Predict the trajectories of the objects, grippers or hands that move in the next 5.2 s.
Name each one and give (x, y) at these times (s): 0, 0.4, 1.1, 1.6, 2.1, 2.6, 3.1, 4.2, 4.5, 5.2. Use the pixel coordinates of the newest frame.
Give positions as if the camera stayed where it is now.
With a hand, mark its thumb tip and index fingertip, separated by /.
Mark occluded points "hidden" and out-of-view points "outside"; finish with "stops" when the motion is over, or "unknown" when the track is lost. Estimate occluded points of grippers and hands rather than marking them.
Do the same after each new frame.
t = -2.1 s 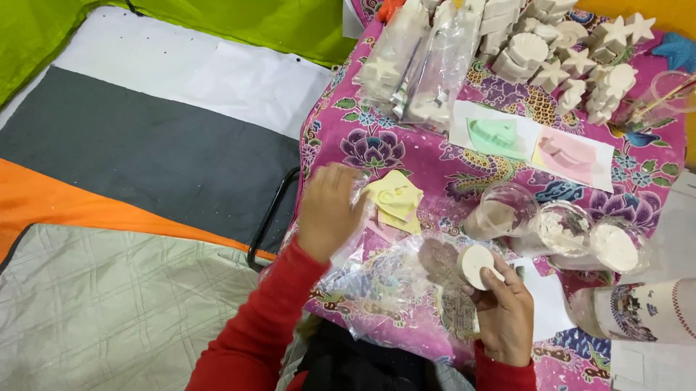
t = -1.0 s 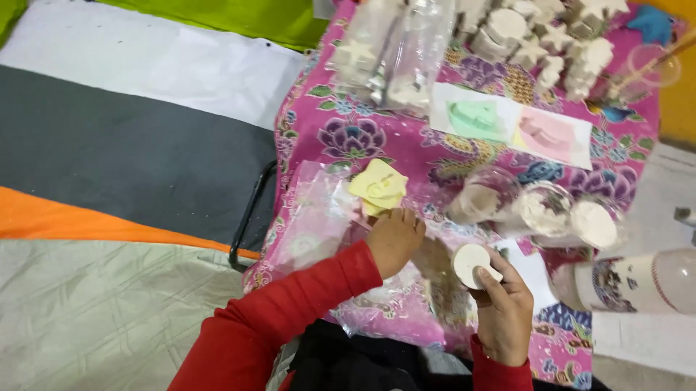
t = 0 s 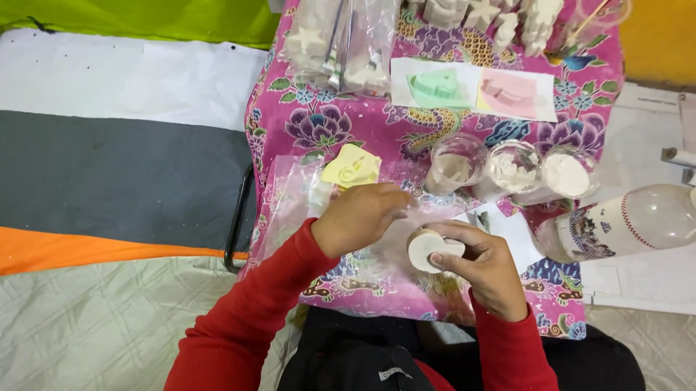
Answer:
round white plaster shell: (431, 251) (448, 261) (489, 240) (465, 242) (463, 278) (451, 271) (449, 268) (450, 230) (449, 234) (444, 226)
clear plastic bag: (389, 241) (404, 247) (410, 235) (404, 233) (409, 236) (413, 254) (415, 250) (415, 245) (422, 242) (427, 266)
left hand: (408, 214)/(409, 210) (390, 207)/(411, 217) (383, 206)/(401, 214) (388, 210)/(404, 207) (388, 211)/(405, 220) (398, 226)/(404, 238) (395, 236)/(403, 229) (416, 233)/(421, 220) (423, 234)/(429, 220) (434, 232)/(443, 186)
right hand: (429, 261)/(432, 227) (449, 269)/(446, 233) (494, 252)/(488, 226) (467, 255)/(473, 229) (467, 253)/(462, 254) (442, 255)/(440, 234) (437, 255)/(437, 239) (439, 241)/(463, 227) (431, 240)/(438, 226) (449, 233)/(462, 214)

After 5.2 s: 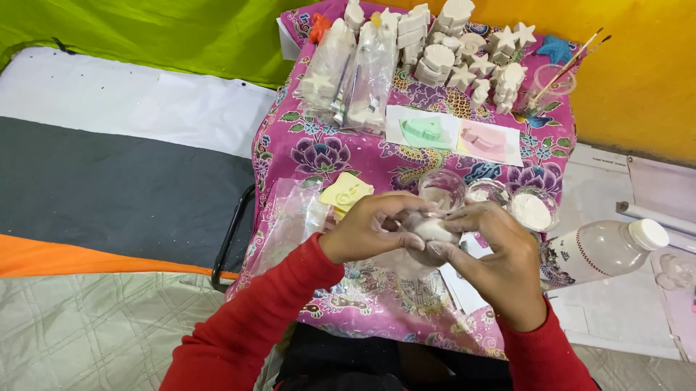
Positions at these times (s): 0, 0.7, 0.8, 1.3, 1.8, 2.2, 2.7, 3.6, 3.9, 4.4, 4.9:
round white plaster shell: (432, 236) (428, 246) (423, 242) (418, 237) (419, 238) (421, 239) (400, 216) (392, 220) stops
clear plastic bag: (419, 258) (431, 294) (428, 286) (420, 270) (413, 241) (427, 215) (401, 182) (395, 186) (395, 189) (399, 194) (400, 194)
left hand: (423, 244)/(431, 205) (414, 234)/(420, 230) (411, 229)/(418, 227) (406, 221)/(415, 207) (409, 212)/(420, 218) (429, 264)/(427, 215) (404, 208)/(396, 203) (387, 210)/(391, 189) (391, 214)/(394, 198) (394, 215)/(399, 203) (395, 215)/(407, 211)
right hand: (436, 242)/(447, 226) (432, 229)/(432, 220) (439, 217)/(428, 213) (444, 246)/(450, 241) (445, 239)/(449, 238) (455, 210)/(461, 208) (525, 163)/(553, 127) (628, 29)/(619, 41) (576, 67)/(572, 66) (540, 96)/(546, 87) (525, 98)/(536, 98)

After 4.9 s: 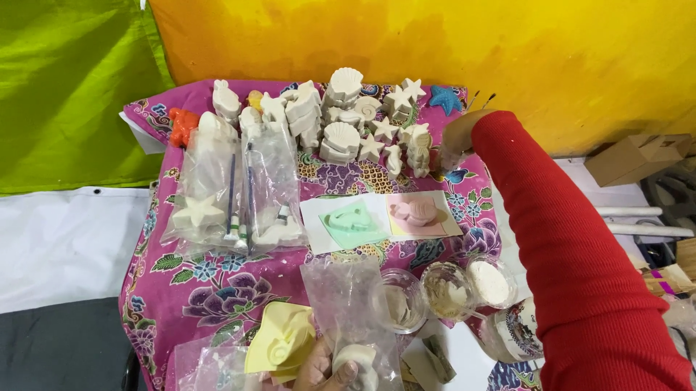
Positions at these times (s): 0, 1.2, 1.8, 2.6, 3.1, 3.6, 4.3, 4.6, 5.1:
red paintbrush: (487, 101) hidden (479, 141) (472, 137) (476, 140) (476, 140) (474, 115) (463, 127) (463, 127)
clear plastic cup: (448, 157) (456, 173) (453, 180) (455, 182) (455, 184) (460, 184) (454, 163) (458, 166) (458, 166)
left hand: (352, 361)/(361, 334) (350, 359)/(355, 334) (352, 359)/(347, 324) (351, 360)/(342, 315) (350, 358)/(350, 325) (352, 360)/(344, 318) (352, 355)/(346, 319) stops
right hand: (442, 167)/(449, 161) (464, 175)/(455, 181) (467, 201)/(453, 190) (459, 193)/(452, 192) (455, 194)/(443, 193) (445, 190)/(445, 197) (449, 161)/(451, 162) (439, 165)/(448, 164) (441, 162)/(453, 169)

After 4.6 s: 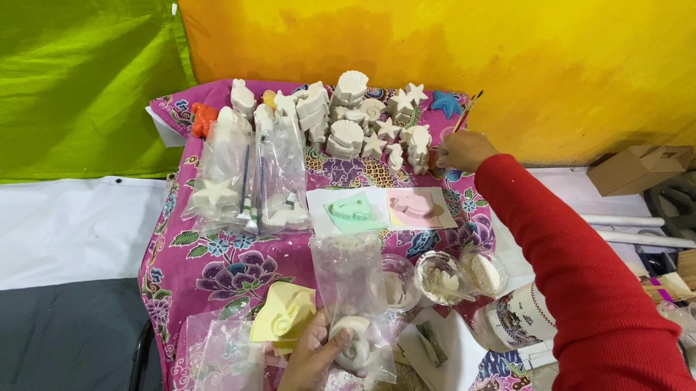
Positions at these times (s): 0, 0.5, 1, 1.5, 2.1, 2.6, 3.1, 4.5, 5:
round white plaster shell: (351, 339) (352, 339) (353, 340) (352, 341) (357, 341) (362, 351) (358, 343) (348, 328) (352, 338)
clear plastic bag: (351, 302) (352, 302) (353, 303) (354, 302) (378, 320) (389, 339) (379, 314) (372, 294) (375, 311)
red paintbrush: (463, 117) (463, 117) (463, 117) (463, 117) (463, 117) (463, 117) (463, 117) (542, 109) (440, 257)
small paint tube: hidden hidden hidden hidden (420, 272) (427, 287) hidden hidden hidden
left hand: (351, 330)/(346, 300) (350, 330)/(347, 303) (351, 330)/(351, 308) (363, 343)/(355, 316) (373, 355)/(362, 324) (380, 364)/(374, 337) (373, 355)/(363, 323) (360, 340)/(344, 324) (363, 347)/(352, 318)
right hand: (437, 162)/(445, 162) (439, 159)/(450, 166) (442, 158)/(447, 161) (463, 128)/(458, 139) (423, 280)/(402, 273) (446, 316)/(428, 319) (466, 260)/(454, 247) (594, 95)/(581, 91) (447, 222)/(448, 242)

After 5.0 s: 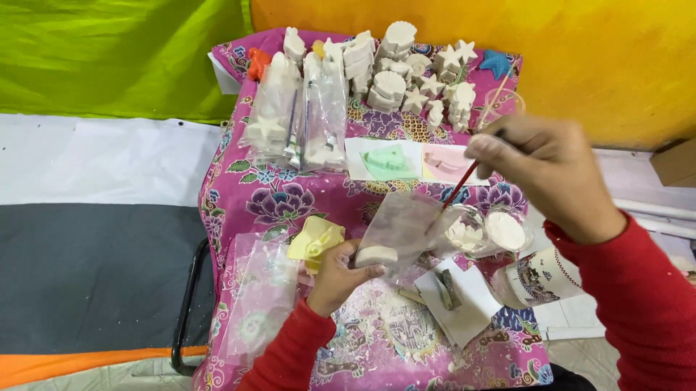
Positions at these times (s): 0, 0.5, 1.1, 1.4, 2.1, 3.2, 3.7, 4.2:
round white plaster shell: (376, 258) (373, 256) (365, 249) (355, 213) (322, 134) (316, 136) stops
clear plastic bag: (400, 236) (396, 230) (381, 217) (372, 171) (332, 112) (321, 116) stops
red paintbrush: (465, 179) (419, 235) (389, 212) (379, 164) hidden (327, 115) stops
small paint tube: hidden hidden (391, 264) (385, 228) hidden (337, 141) stops
left hand: (386, 271)/(378, 248) (382, 268)/(375, 245) (376, 258)/(366, 236) (359, 215)/(352, 198) (318, 150)/(311, 120) (322, 156)/(324, 147) (348, 212)/(354, 212) (345, 220)/(353, 221)
right hand: (476, 145)/(475, 166) (430, 198)/(420, 189) (409, 239)/(412, 205) (384, 166)/(380, 164) (334, 98)/(337, 100) (423, 147)/(423, 138) (441, 171)/(443, 156) (445, 162)/(440, 150)

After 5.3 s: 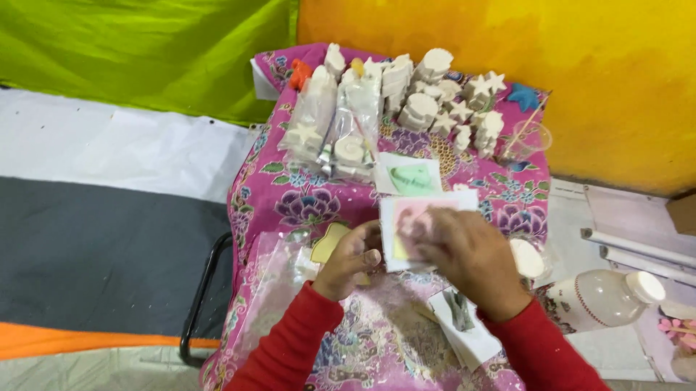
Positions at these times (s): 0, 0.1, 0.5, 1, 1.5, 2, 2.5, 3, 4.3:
pink silicone mold: (419, 226) (403, 244) (411, 258) (417, 269) (408, 273) hidden hidden hidden (412, 276)
white paper sheet: (427, 225) (412, 240) (423, 256) (432, 267) (424, 275) (446, 302) (442, 287) (443, 273) (477, 318)
left hand: (380, 252)/(390, 226) (393, 258)/(397, 236) (400, 270)/(392, 252) (399, 283)/(396, 260) (388, 281)/(370, 268) (428, 299)/(438, 270) (415, 286)/(425, 262) (419, 285)/(417, 252) (403, 281)/(404, 245)
right hand: (424, 240)/(432, 213) (406, 255)/(409, 229) (437, 270)/(485, 225) (438, 290)/(478, 244) (417, 301)/(433, 276) (436, 337)/(444, 327) (458, 327)/(442, 304) (426, 315)/(429, 301) (520, 350)/(515, 331)

